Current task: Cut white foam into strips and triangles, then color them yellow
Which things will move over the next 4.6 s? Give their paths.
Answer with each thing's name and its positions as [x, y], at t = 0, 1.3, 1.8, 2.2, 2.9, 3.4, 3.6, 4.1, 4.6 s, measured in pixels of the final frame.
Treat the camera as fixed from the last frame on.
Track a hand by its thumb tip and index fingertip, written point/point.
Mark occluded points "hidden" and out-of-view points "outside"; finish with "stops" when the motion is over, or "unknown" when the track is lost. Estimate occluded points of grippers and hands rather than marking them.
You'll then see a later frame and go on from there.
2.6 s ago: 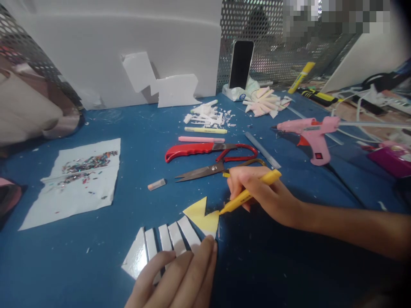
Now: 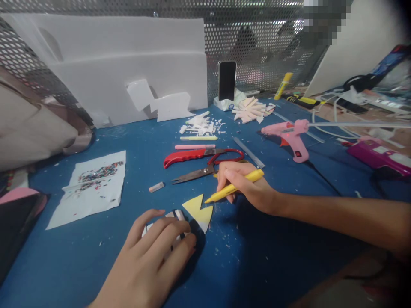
yellow marker: [235, 186] [225, 202] [226, 202] [225, 202] [227, 204] [226, 199] [227, 201] [228, 198] [226, 197]
white foam strip: [182, 219] [186, 230] stops
white foam strip: [171, 216] [178, 243] stops
left hand: [183, 246]/[195, 243] [204, 275]/[214, 230] [201, 270]/[215, 233] [194, 266]/[215, 236] [192, 265]/[214, 236] stops
right hand: [222, 172]/[223, 193] [210, 206]/[220, 211] [209, 201]/[221, 212] [209, 203]/[221, 215] [210, 199]/[220, 218] [211, 194]/[219, 212] [211, 192]/[220, 212] stops

